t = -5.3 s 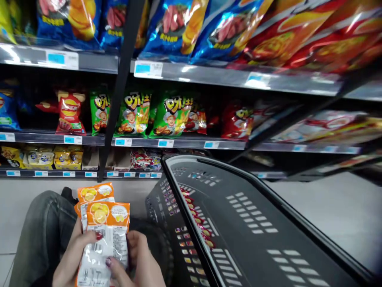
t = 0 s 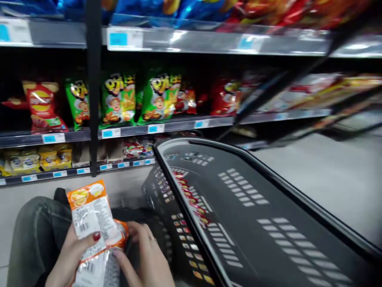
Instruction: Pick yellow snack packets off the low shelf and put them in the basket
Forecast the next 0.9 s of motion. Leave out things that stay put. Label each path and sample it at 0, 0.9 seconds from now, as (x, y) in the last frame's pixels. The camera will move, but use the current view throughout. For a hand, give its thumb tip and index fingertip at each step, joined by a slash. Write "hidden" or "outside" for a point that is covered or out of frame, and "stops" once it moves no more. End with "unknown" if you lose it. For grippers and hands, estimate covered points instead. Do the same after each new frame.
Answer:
orange and yellow snack packet: (93, 215) (91, 190)
orange and yellow snack packet: (100, 261) (63, 243)
left hand: (97, 231)/(87, 211) (61, 226)/(62, 219)

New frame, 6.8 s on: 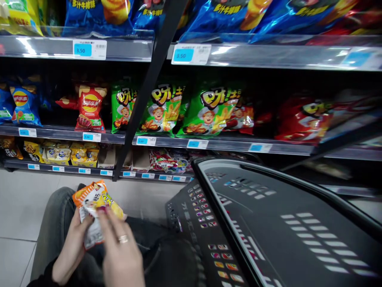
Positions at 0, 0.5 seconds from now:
orange and yellow snack packet: (103, 206) (104, 217)
right hand: (110, 233)/(100, 212) (120, 222)/(118, 208)

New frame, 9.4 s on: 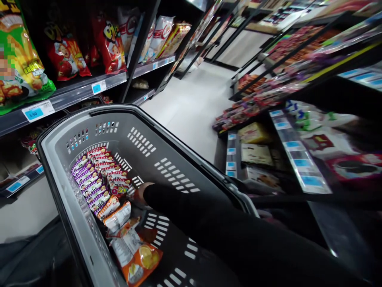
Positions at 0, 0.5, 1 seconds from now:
orange and yellow snack packet: (118, 217) (122, 224) (119, 228)

